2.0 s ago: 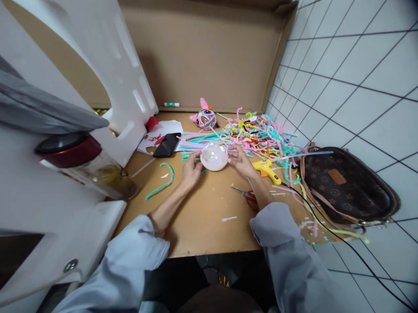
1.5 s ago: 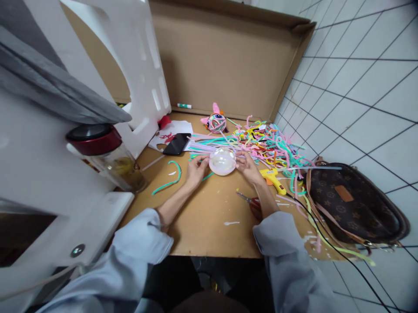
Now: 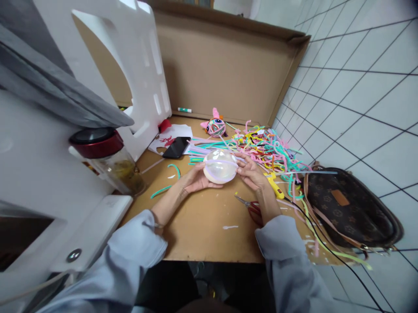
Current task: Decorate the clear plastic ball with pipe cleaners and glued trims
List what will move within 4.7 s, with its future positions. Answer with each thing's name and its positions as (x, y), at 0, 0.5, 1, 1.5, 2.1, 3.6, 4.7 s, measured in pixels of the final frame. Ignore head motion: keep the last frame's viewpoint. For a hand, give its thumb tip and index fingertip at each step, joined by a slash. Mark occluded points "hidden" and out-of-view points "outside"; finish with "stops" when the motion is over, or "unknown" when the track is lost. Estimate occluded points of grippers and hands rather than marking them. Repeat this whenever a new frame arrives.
left hand: (206, 164)/(220, 162) (203, 158)/(220, 159) (204, 157)/(220, 159) (203, 157)/(219, 158) (204, 156)/(217, 156) (222, 168)/(211, 152) (223, 168)/(212, 152)
right hand: (236, 172)/(237, 156) (233, 170)/(236, 155) (233, 168)/(237, 156) (232, 166)/(236, 161) (231, 161)/(234, 160) (222, 165)/(224, 154) (221, 165)/(222, 156)

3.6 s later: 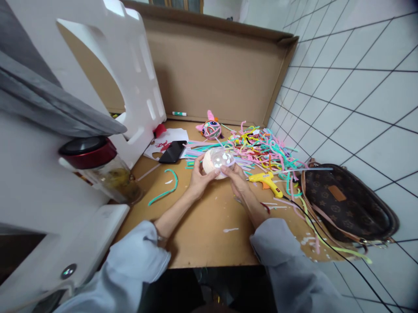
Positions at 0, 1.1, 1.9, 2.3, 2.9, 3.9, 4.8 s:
left hand: (219, 171)/(207, 155) (220, 171)/(208, 155) (219, 171)/(208, 155) (219, 171)/(208, 157) (218, 175)/(208, 155) (217, 179)/(209, 153) (220, 181)/(214, 159)

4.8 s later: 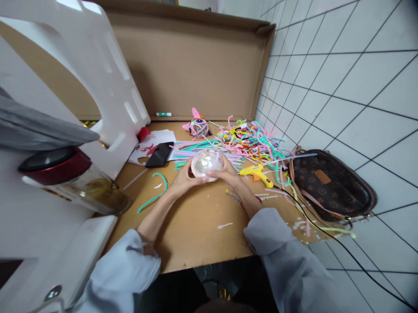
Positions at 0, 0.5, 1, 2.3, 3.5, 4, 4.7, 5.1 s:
clear plastic ball with lilac trim: (207, 165) (205, 166) (207, 169) (200, 179) (200, 181) (201, 180) (200, 178) (200, 176)
left hand: (209, 178)/(202, 157) (210, 186)/(200, 154) (210, 183)/(200, 157) (196, 188)/(199, 157) (199, 177)/(203, 164) (204, 174)/(203, 166) (202, 169)/(202, 164) (199, 166)/(202, 163)
right hand: (206, 173)/(210, 153) (204, 184)/(208, 152) (206, 177)/(209, 158) (202, 188)/(199, 166) (199, 189)/(202, 158) (198, 187)/(203, 156) (197, 174)/(202, 156) (207, 158)/(206, 153)

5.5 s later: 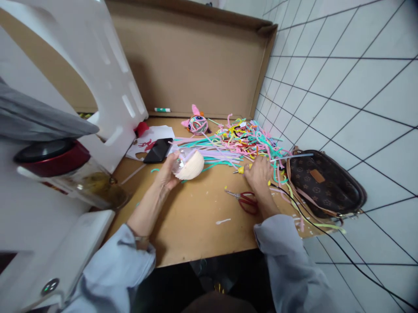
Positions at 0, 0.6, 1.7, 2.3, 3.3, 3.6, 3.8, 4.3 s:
clear plastic ball with lilac trim: (189, 163) (185, 163) (195, 167) (197, 168) stops
yellow hot glue gun: (252, 168) (248, 165) (260, 151) (234, 161) (228, 162) stops
left hand: (182, 151)/(186, 151) (176, 149)/(182, 151) (187, 153)/(191, 155) (190, 153)/(191, 157) stops
right hand: (248, 164)/(254, 159) (247, 169)/(257, 166) (252, 158)/(262, 158) (232, 168)/(241, 163) (229, 169)/(238, 164) stops

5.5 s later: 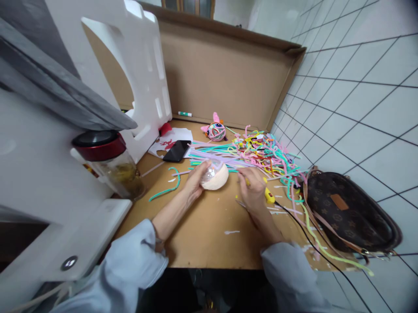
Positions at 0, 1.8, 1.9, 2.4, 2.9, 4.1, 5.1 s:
left hand: (213, 161)/(210, 165) (218, 166)/(211, 166) (218, 166)/(210, 166) (220, 168)/(212, 166) (222, 172)/(214, 167) (223, 180)/(216, 168) (221, 185)/(217, 167)
right hand: (243, 174)/(237, 172) (223, 183)/(218, 180) (224, 184)/(218, 181) (225, 186)/(219, 182) (227, 192)/(221, 186) (226, 194)/(220, 187) (225, 196)/(217, 188)

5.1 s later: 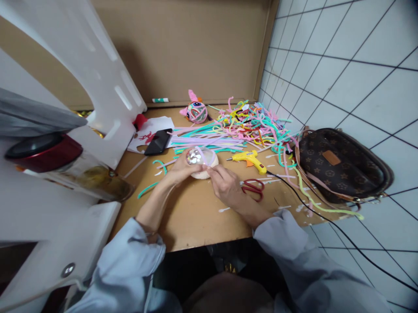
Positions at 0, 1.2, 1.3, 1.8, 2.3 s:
right hand: (213, 176)/(204, 170) (209, 179)/(210, 181) (208, 179)/(210, 181) (219, 169)/(217, 170) (227, 180)/(230, 185)

